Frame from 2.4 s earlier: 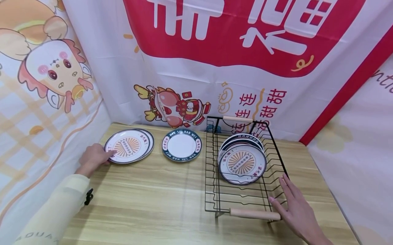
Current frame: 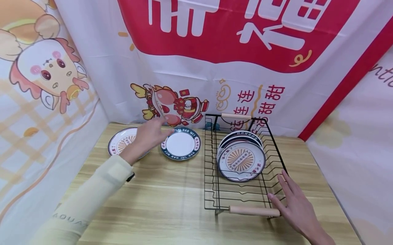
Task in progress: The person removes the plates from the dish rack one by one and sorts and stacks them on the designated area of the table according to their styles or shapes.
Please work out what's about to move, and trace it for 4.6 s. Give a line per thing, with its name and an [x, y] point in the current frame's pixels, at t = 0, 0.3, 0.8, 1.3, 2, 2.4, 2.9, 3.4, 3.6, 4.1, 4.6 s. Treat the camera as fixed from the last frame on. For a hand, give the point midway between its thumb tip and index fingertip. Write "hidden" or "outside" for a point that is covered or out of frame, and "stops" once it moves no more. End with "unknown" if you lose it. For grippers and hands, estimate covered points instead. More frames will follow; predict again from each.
white plate with orange sunburst: [241, 161] [241, 161] [241, 161] [241, 161] [242, 161] [241, 160] [241, 151] [226, 132] [210, 126] [160, 120] [127, 124]
left hand: [168, 126] [199, 135] [224, 146] [230, 152] [232, 151] [231, 150] [228, 142] [209, 126] [192, 121] [142, 120] [109, 129]

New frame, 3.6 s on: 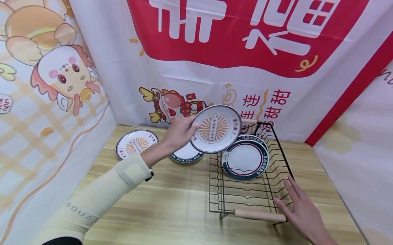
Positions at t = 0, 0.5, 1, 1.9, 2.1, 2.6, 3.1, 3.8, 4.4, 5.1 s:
white plate with orange sunburst: [215, 129] [167, 122] [135, 126] [130, 140] [131, 142] [132, 145] [134, 145] stops
left hand: [198, 123] [150, 122] [118, 130] [115, 145] [117, 148] [116, 152] [117, 155] [118, 159] [118, 160] [116, 141]

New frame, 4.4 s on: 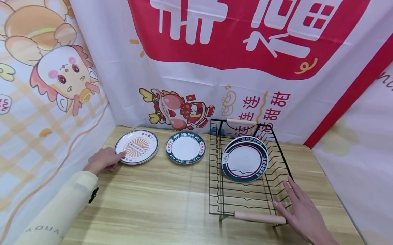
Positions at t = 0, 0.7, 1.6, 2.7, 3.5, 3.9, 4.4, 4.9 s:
teal-rimmed plate with red ring: [244, 161] [244, 161] [244, 161] [245, 161] [244, 161] [244, 159] [245, 146] [234, 133]
left hand: [117, 161] [116, 142] [191, 131] [233, 149] [236, 148] [234, 150] [231, 139] [216, 129]

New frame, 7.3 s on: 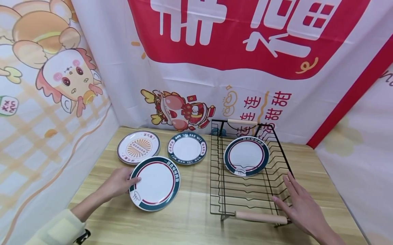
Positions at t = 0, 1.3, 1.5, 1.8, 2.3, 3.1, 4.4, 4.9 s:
left hand: [138, 179] [133, 194] [133, 195] [132, 194] [130, 180] [170, 147] [234, 134] [243, 140]

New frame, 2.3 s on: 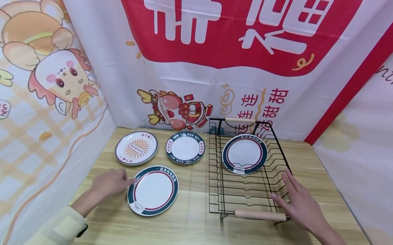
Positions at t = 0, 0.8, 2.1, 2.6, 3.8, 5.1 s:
teal-rimmed plate with red ring: [244, 154] [244, 154] [244, 154] [244, 154] [244, 153] [227, 133]
left hand: [128, 181] [168, 147] [232, 133] [241, 139] [236, 144] [215, 124]

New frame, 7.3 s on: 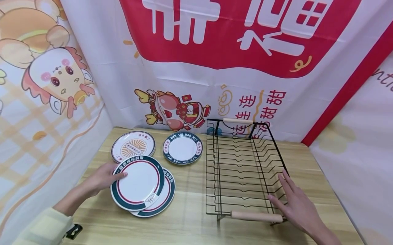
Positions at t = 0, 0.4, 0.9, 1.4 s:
teal-rimmed plate with red ring: [138, 183] [139, 186] [144, 188] [146, 190]
left hand: [124, 174] [126, 177] [126, 183] [127, 187]

